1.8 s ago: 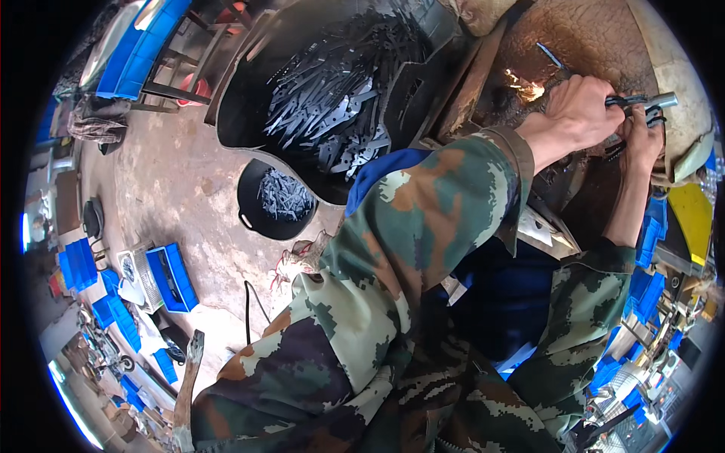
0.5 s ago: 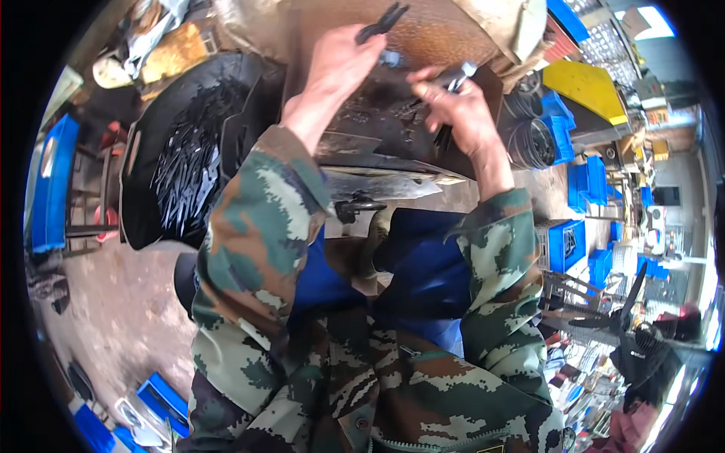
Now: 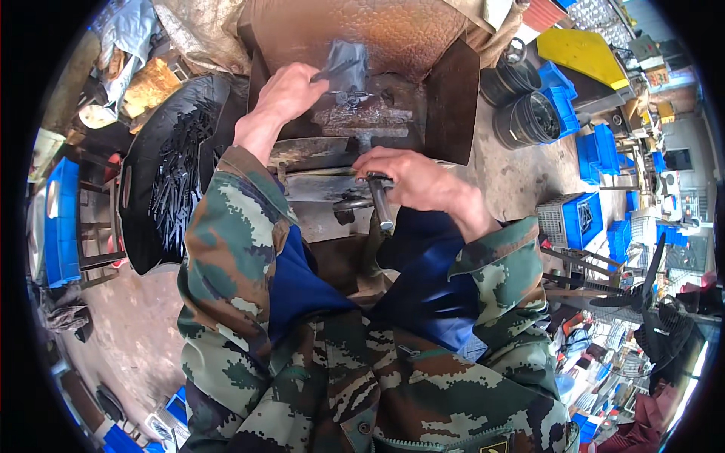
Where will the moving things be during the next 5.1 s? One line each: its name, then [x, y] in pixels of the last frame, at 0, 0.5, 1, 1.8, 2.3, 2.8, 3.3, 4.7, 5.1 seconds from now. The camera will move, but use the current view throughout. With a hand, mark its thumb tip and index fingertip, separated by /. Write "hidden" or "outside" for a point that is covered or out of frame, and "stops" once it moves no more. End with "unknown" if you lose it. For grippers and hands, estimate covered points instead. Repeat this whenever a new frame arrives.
pivoting metal jig with lever handle: [379, 202] [374, 196] [374, 196] [374, 196] [374, 196] [377, 197] [374, 48] [376, 6] [369, 26]
bunch of metal plier handles: [383, 181] [415, 105] [412, 92] [426, 108] [428, 108] [382, 184] [392, 66] [396, 33] [395, 43]
flat steel plier handle: [280, 52] [280, 52] [383, 75] [403, 86] hidden hidden hidden hidden hidden
flat steel plier handle: [333, 71] [346, 68] [345, 78] [343, 93] [341, 94] [331, 93] hidden [300, 45] [300, 45]
dark narrow metal piece: [331, 70] [333, 66] [339, 52] [327, 61] [322, 66] [304, 66] [288, 36] [176, 113] hidden
left hand: [324, 86]/[320, 82] [322, 76]/[316, 81] [351, 63]/[355, 73] [325, 97]/[335, 92] [308, 75]/[310, 74] [298, 79]/[297, 82] [289, 52]/[294, 51] [184, 123]/[183, 113] [181, 242]/[165, 235]
right hand: [389, 185]/[362, 173] [395, 80]/[388, 82] [391, 65]/[386, 65] [422, 73]/[410, 76] [398, 100]/[397, 108] [388, 193]/[364, 176] [353, 57]/[360, 53] [367, 3]/[365, 7] [368, 2]/[374, 8]

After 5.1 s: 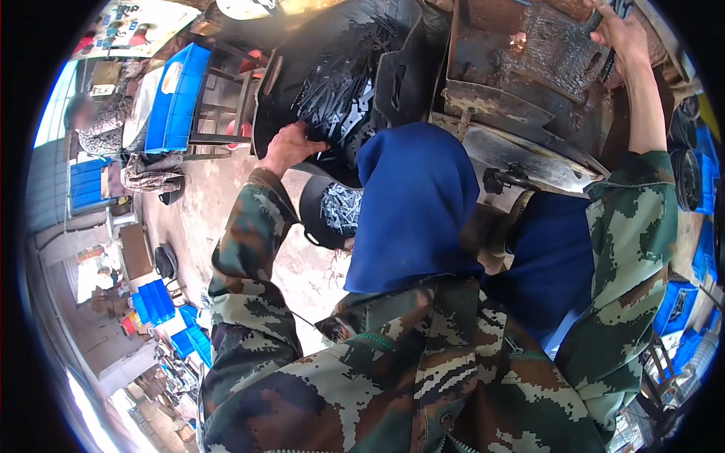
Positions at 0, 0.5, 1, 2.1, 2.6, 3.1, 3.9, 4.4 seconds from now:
pivoting metal jig with lever handle: [596, 16] [601, 8] [603, 10] [604, 5] outside stops
flat steel plier handle: hidden hidden hidden hidden hidden [321, 105] [327, 91] [320, 80]
dark narrow metal piece: hidden hidden hidden [269, 117] [306, 94] hidden hidden hidden
left hand: [322, 143]/[304, 131] [323, 145]/[308, 136] [319, 147]/[308, 136] [269, 129]/[263, 123] [337, 106]/[328, 94] [331, 112]/[327, 102] [335, 98]/[328, 91] [324, 88]/[323, 84]
right hand: outside outside/[598, 1] outside outside outside [599, 5]/outside [597, 0]/[590, 4] [594, 1]/[588, 4]

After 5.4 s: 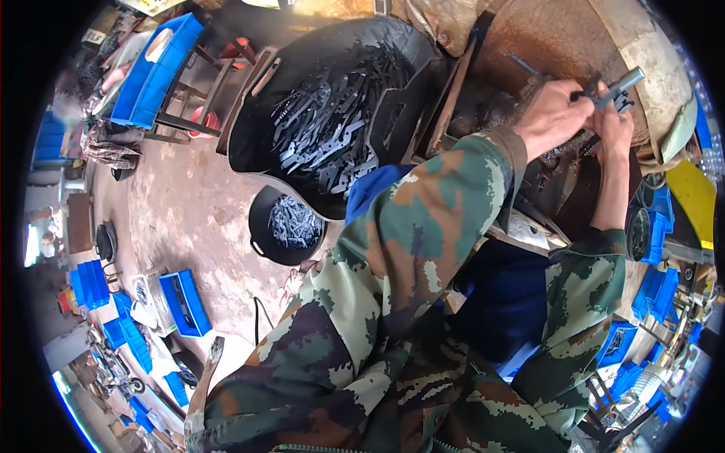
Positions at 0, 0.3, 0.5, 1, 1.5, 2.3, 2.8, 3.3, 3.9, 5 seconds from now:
pivoting metal jig with lever handle: [614, 89] [619, 93] [623, 95] [561, 238] [526, 252] [526, 252] [526, 252] [526, 252] [525, 246] [615, 95]
bunch of metal plier handles: [609, 120] [615, 126] [628, 113] [560, 223] [581, 193] [596, 182] [607, 201] [597, 209] [538, 228] [611, 127]
flat steel plier handle: [524, 66] [524, 66] [524, 66] [524, 66] [524, 66] [570, 141] [578, 166] [589, 178] hidden hidden
flat steel plier handle: [589, 96] [610, 110] [618, 101] [597, 104] [532, 125] [574, 124] [539, 135] [539, 143] [521, 125] [527, 67]
dark narrow metal piece: hidden hidden hidden [597, 100] [530, 120] [562, 110] [534, 123] [525, 105] [512, 84] [566, 85]
left hand: [587, 104]/[586, 104] [599, 117]/[586, 129] [608, 115]/[594, 104] [585, 117]/[572, 111] [519, 127]/[513, 119] [574, 140]/[565, 146] [520, 129]/[517, 132] [523, 127]/[524, 122] [503, 87]/[498, 86] [554, 98]/[548, 91]
right hand: [602, 85]/[592, 93] [606, 92]/[600, 86] [609, 105]/[603, 100] [542, 227]/[547, 206] [566, 184]/[560, 179] [601, 150]/[595, 146] [614, 171]/[602, 165] [624, 183]/[611, 177] [535, 227]/[536, 210] [601, 92]/[599, 100]

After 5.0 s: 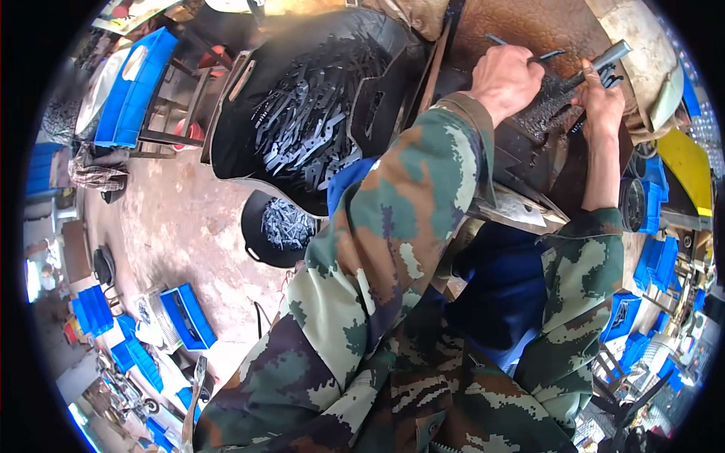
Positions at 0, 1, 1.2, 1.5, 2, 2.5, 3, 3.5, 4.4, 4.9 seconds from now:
pivoting metal jig with lever handle: [598, 63] [615, 76] [584, 63] [591, 61] [593, 61] stops
bunch of metal plier handles: [597, 96] [605, 112] [582, 93] stops
flat steel plier handle: hidden hidden hidden hidden hidden hidden [250, 97] [263, 78] [270, 112] [266, 106]
dark narrow metal piece: [546, 57] [389, 15] [257, 73] hidden hidden hidden hidden hidden hidden hidden
left hand: [535, 71]/[528, 64] [385, 26]/[385, 27] [256, 91]/[250, 84] [261, 123]/[252, 103] [264, 122]/[255, 107] [265, 116]/[258, 106] [240, 112]/[233, 103] [241, 115]/[244, 114] [280, 127]/[283, 130] [268, 116]/[267, 117]
right hand: [583, 61]/[581, 70] [598, 74]/[597, 79] [577, 49]/[581, 57] [578, 57]/[575, 60] [580, 51]/[575, 57] [578, 53]/[576, 62] [575, 53]/[577, 64] [578, 51]/[577, 61] stops

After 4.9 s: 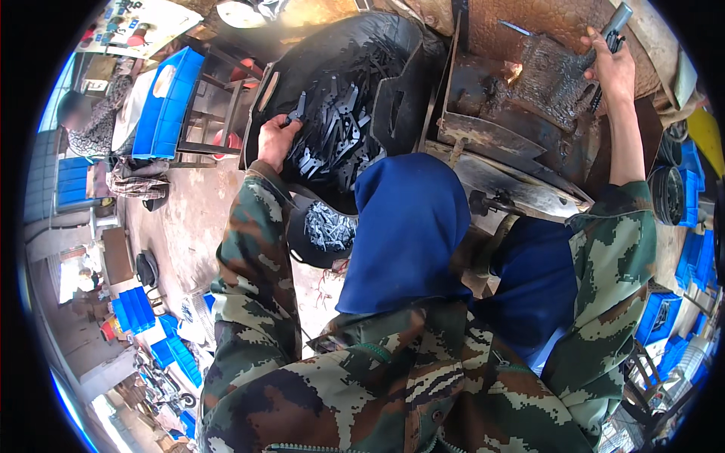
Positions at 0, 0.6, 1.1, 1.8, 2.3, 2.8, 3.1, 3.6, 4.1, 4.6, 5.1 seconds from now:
pivoting metal jig with lever handle: [607, 31] [603, 31] [605, 33] [607, 28] [613, 29] [621, 37] [620, 35] [615, 166] [552, 218] [556, 223] [556, 223]
bunch of metal plier handles: [605, 72] [601, 71] [601, 74] [596, 66] [605, 73] [613, 85] [616, 79] [613, 155] [581, 191] [622, 163] [615, 146]
flat steel plier handle: [517, 28] [517, 28] [517, 28] [517, 28] [517, 28] [517, 28] [517, 28] [517, 28] [517, 28] [517, 28] [583, 93]
flat steel plier handle: [296, 113] [293, 120] [283, 139] [348, 72] [593, 3] [591, 34] [596, 29] [586, 40] [543, 78] [555, 75] [579, 79]
left hand: [299, 123]/[298, 124] [297, 132]/[291, 130] [277, 151]/[274, 143] [336, 94]/[345, 87] [596, 33]/[597, 34] [596, 51]/[592, 53] [596, 52]/[601, 55] [582, 57]/[569, 47] [529, 87]/[518, 80] [538, 73]/[533, 72] [583, 100]/[583, 108]
right hand: [593, 32]/[593, 34] [586, 25]/[591, 34] [587, 27]/[591, 35] [583, 28]/[589, 36] [591, 34]/[599, 40] [609, 46]/[610, 45] [606, 47]/[609, 46] [578, 162]/[582, 139] [569, 202]/[562, 183] [623, 128]/[612, 123] [615, 107]/[608, 107]

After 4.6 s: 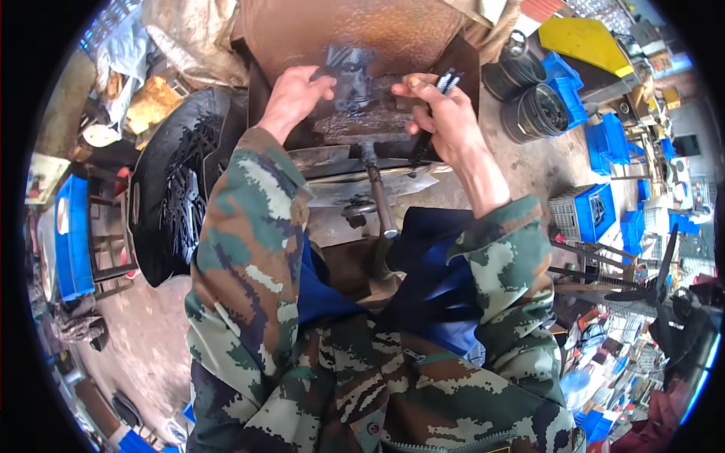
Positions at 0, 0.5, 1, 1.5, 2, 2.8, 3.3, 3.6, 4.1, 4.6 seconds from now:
pivoting metal jig with lever handle: [381, 202] [381, 202] [381, 202] [381, 202] [381, 202] [382, 197] [398, 118] [378, 35] [371, 1] [372, 10]
bunch of metal plier handles: [434, 111] [416, 101] [434, 115] [449, 119] [450, 122] [394, 186] [407, 121] [398, 65] [397, 35] [402, 35]
flat steel plier handle: [358, 104] [385, 73] [399, 93] [422, 96] [438, 105] hidden hidden hidden hidden hidden
flat steel plier handle: [346, 74] [350, 67] [342, 92] [348, 96] [346, 101] [336, 99] [323, 71] [312, 65] [291, 55] [291, 55]
dark narrow metal piece: hidden hidden [335, 84] hidden hidden [308, 74] [305, 55] [305, 52] [322, 44] [342, 48]
left hand: [330, 81]/[329, 82] [364, 82]/[372, 88] [329, 102]/[335, 104] [328, 101]/[333, 92] [320, 108]/[331, 101] [302, 90]/[303, 92] [305, 68]/[303, 65] [303, 67]/[303, 67] [317, 58]/[316, 58] [335, 66]/[328, 63]
right hand: [417, 81]/[408, 83] [398, 68]/[393, 73] [420, 78]/[414, 85] [448, 80]/[440, 83] [460, 77]/[446, 81] [395, 193]/[376, 174] [369, 130]/[374, 114] [366, 43]/[377, 44] [369, 11]/[373, 19] [367, 11]/[376, 18]

